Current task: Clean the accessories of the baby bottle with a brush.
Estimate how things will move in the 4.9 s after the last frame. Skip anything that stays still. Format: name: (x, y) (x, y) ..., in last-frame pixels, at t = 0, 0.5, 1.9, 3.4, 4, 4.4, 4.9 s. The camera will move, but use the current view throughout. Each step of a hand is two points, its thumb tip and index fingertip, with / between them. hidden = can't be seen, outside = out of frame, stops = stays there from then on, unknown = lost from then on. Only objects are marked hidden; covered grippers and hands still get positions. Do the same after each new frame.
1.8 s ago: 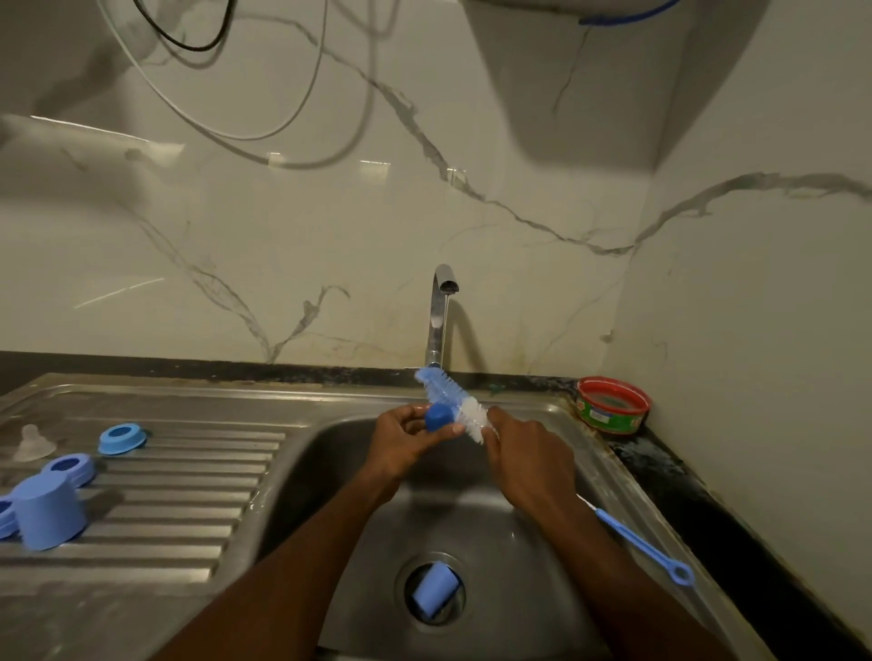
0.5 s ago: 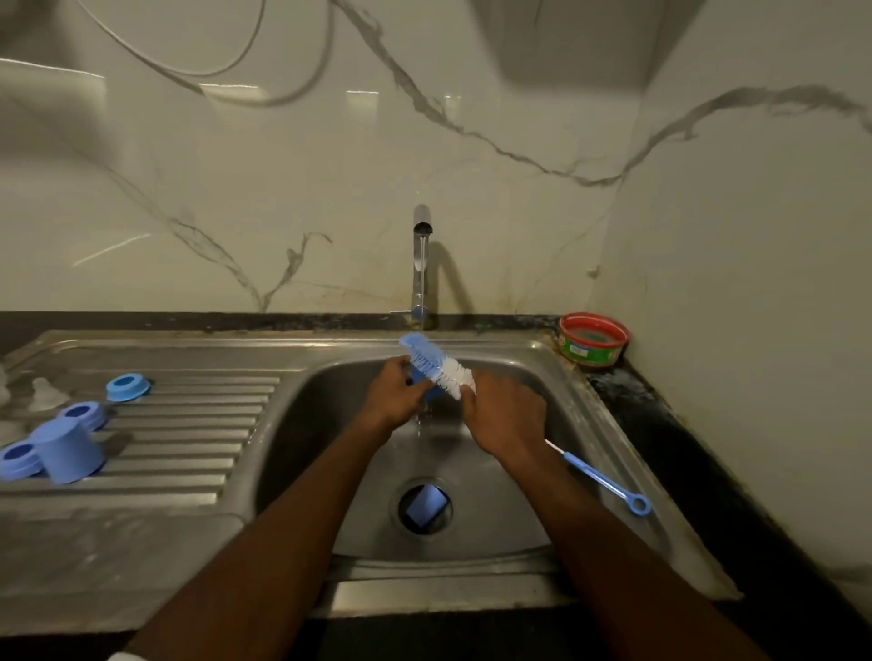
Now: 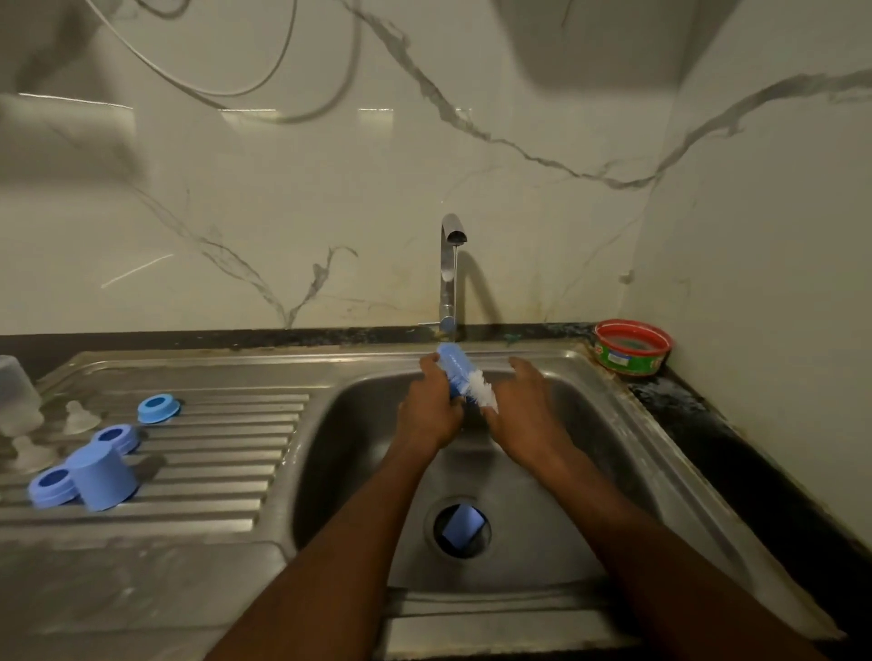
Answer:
blue and white bottle brush: (473, 383) (463, 343) (493, 287) (500, 381) (501, 389) (524, 389) (517, 381)
left hand: (463, 400)/(443, 362) (506, 374)/(481, 357) (465, 390)/(448, 358) (463, 387)/(452, 360) (472, 396)/(463, 373) (475, 392)/(464, 359) (458, 403)/(450, 368)
right hand: (489, 409)/(503, 377) (470, 438)/(462, 376) (498, 343)/(515, 280) (520, 401)/(527, 381) (510, 407)/(501, 364) (514, 390)/(525, 379) (515, 387)/(526, 372)

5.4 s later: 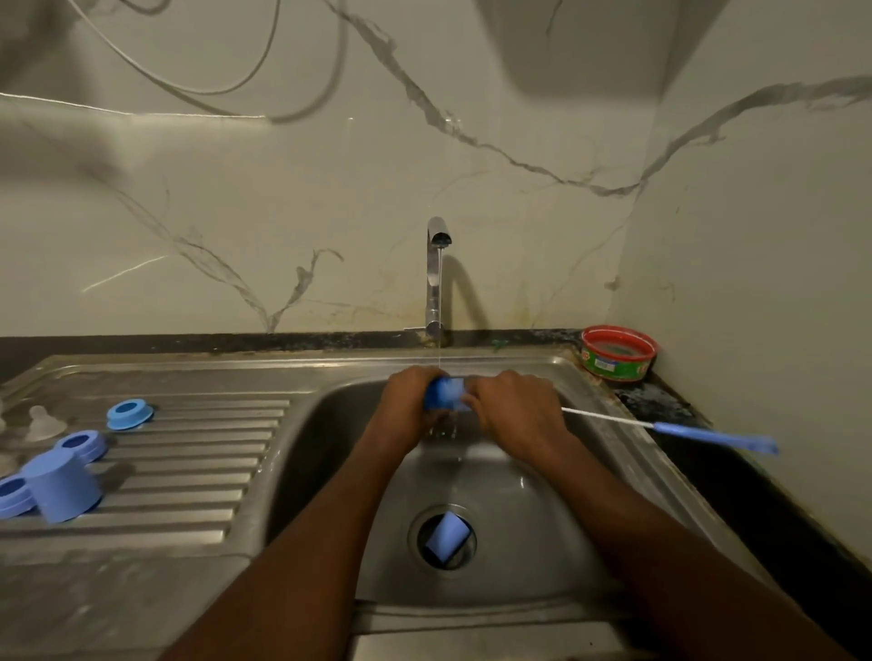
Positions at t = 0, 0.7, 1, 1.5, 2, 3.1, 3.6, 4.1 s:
blue and white bottle brush: (459, 393) (472, 414) (462, 405) (459, 409) (470, 417) (470, 443) (476, 441) (477, 429)
translucent dark blue bottle cap: (436, 394) (448, 409) (450, 409) (444, 416) (446, 412) (452, 456) (453, 455) (448, 440)
left hand: (445, 408)/(442, 374) (462, 427)/(455, 390) (465, 434)/(460, 392) (458, 434)/(448, 399) (461, 429)/(455, 383) (448, 477)/(453, 442) (451, 476)/(453, 438) (452, 458)/(450, 420)
right hand: (467, 400)/(476, 384) (467, 409)/(482, 402) (501, 424)/(511, 422) (467, 408)/(469, 395) (462, 416)/(470, 406) (485, 454)/(478, 435) (476, 443)/(478, 427) (473, 426)/(482, 421)

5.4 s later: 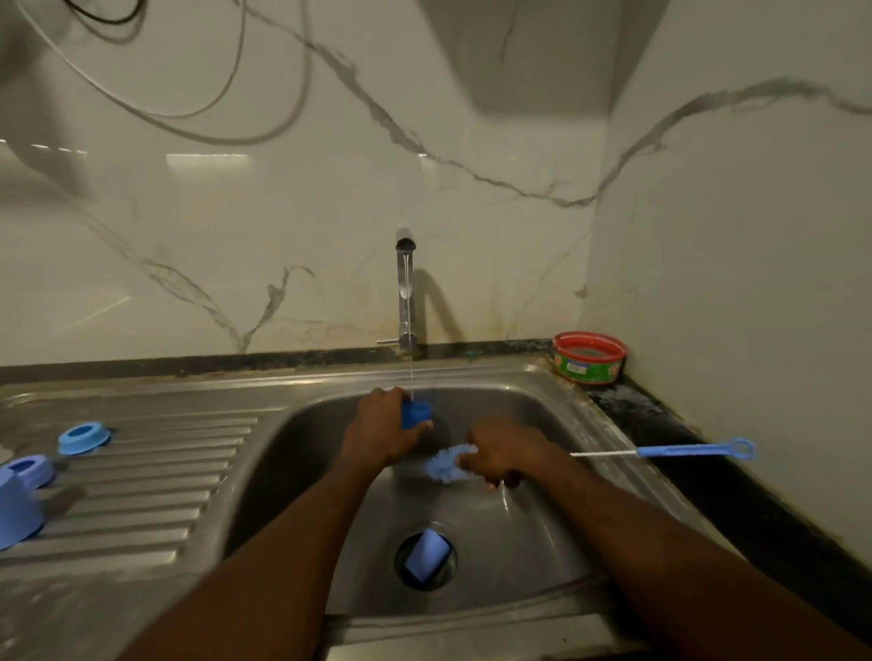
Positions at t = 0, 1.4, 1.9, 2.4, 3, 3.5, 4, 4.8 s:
translucent dark blue bottle cap: (416, 413) hidden (412, 424) (423, 396) (416, 423) (416, 415) (409, 435) (410, 393)

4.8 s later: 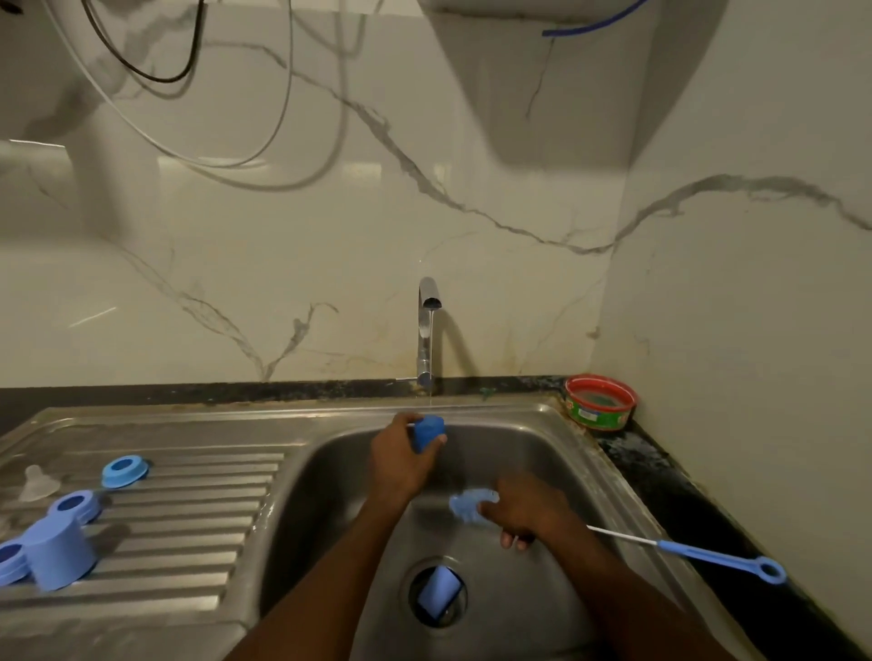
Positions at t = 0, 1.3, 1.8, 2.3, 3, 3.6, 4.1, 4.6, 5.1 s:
blue and white bottle brush: (480, 504) (479, 497) (458, 468) (259, 444) (319, 440) (461, 490) (460, 470) (468, 455) (438, 413)
translucent dark blue bottle cap: (428, 432) (419, 469) (400, 467) (173, 468) (149, 485) (129, 500) stops
small light blue bottle cap: (439, 591) (439, 591) (439, 591) (439, 591) (439, 591) (439, 591) (421, 499) (432, 428) (436, 428)
left hand: (441, 445)/(423, 425) (426, 476)/(413, 452) (411, 474)/(401, 456) (185, 463)/(155, 445) (236, 439)/(223, 422) (446, 571)/(446, 540) (427, 499)/(412, 482) (436, 435)/(446, 443) (429, 417)/(435, 430)
right hand: (479, 501)/(493, 510) (483, 493)/(494, 494) (465, 475)/(468, 465) (246, 450)/(270, 446) (315, 450)/(334, 441) (454, 493)/(468, 497) (468, 473)/(479, 486) (472, 462)/(484, 458) (450, 436)/(459, 421)

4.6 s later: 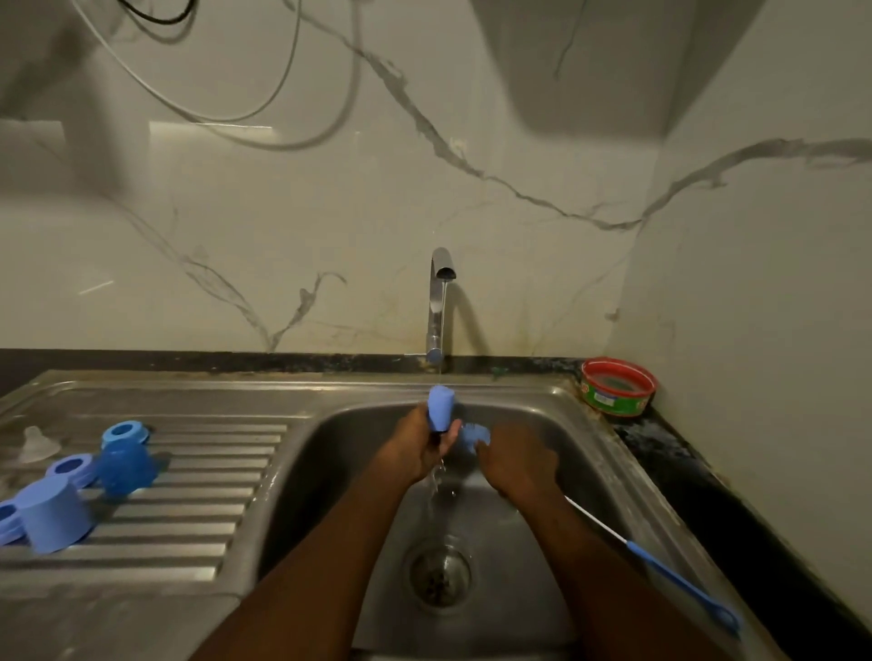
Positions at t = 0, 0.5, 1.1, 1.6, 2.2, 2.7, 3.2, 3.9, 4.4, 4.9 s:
blue and white bottle brush: (477, 436) (447, 392) (478, 380) (463, 378) (477, 375) (450, 379) (473, 379) (445, 394) (491, 410) (465, 400)
small light blue bottle cap: (440, 408) (444, 407) (458, 396) (450, 399) (466, 408) (454, 397) (462, 407) (453, 416) (469, 412) (461, 414)
left hand: (444, 415)/(454, 423) (437, 395)/(443, 409) (448, 394)/(451, 398) (444, 393)/(447, 396) (463, 408)/(462, 400) (458, 398)/(451, 400) (464, 409)/(457, 402) (451, 411)/(463, 422) (474, 417)/(459, 402) (449, 411)/(455, 431)
right hand: (480, 444)/(493, 440) (459, 416)/(469, 401) (489, 413)/(500, 386) (474, 421)/(490, 385) (484, 416)/(499, 386) (467, 407)/(476, 383) (463, 388)/(485, 386) (453, 414)/(467, 404) (489, 416)/(502, 398) (473, 418)/(480, 405)

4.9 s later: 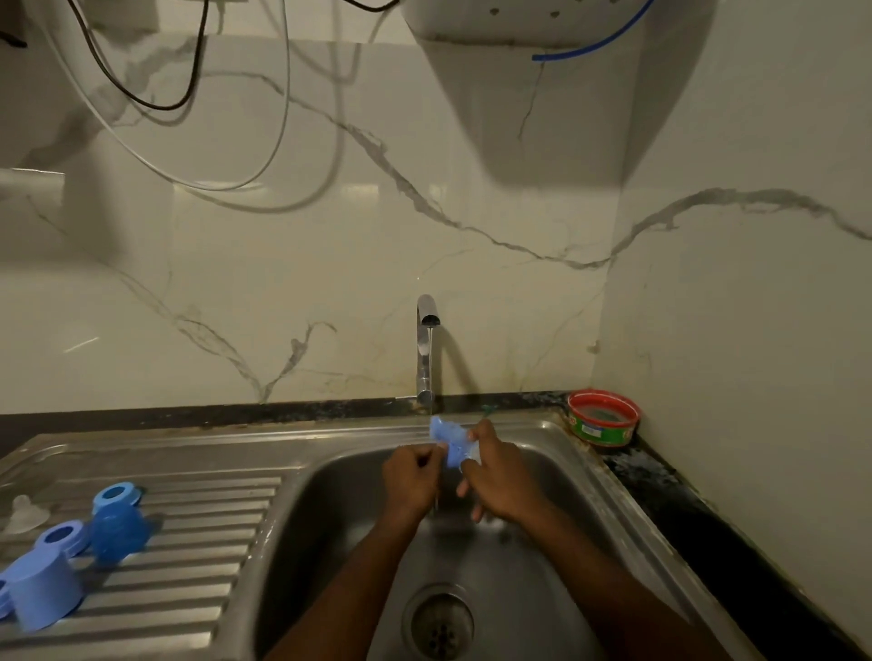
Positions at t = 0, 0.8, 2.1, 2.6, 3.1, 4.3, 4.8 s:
blue and white bottle brush: (456, 440) (447, 416) (455, 442) (438, 459) (460, 471) (464, 440) (467, 432)
small light blue bottle cap: (454, 454) (436, 448) (433, 455) (423, 471) (430, 470) (443, 452) (442, 446)
left hand: (441, 452)/(448, 472) (428, 471)/(442, 468) (427, 438)/(431, 454) (411, 445)/(415, 462) (416, 443)/(423, 464) (448, 448)/(453, 450) (455, 451)/(449, 448)
right hand: (465, 458)/(471, 444) (454, 449)/(469, 418) (450, 446)/(452, 455) (439, 462)/(437, 452) (465, 475)/(462, 469) (471, 442)/(465, 460) (461, 444)/(472, 423)

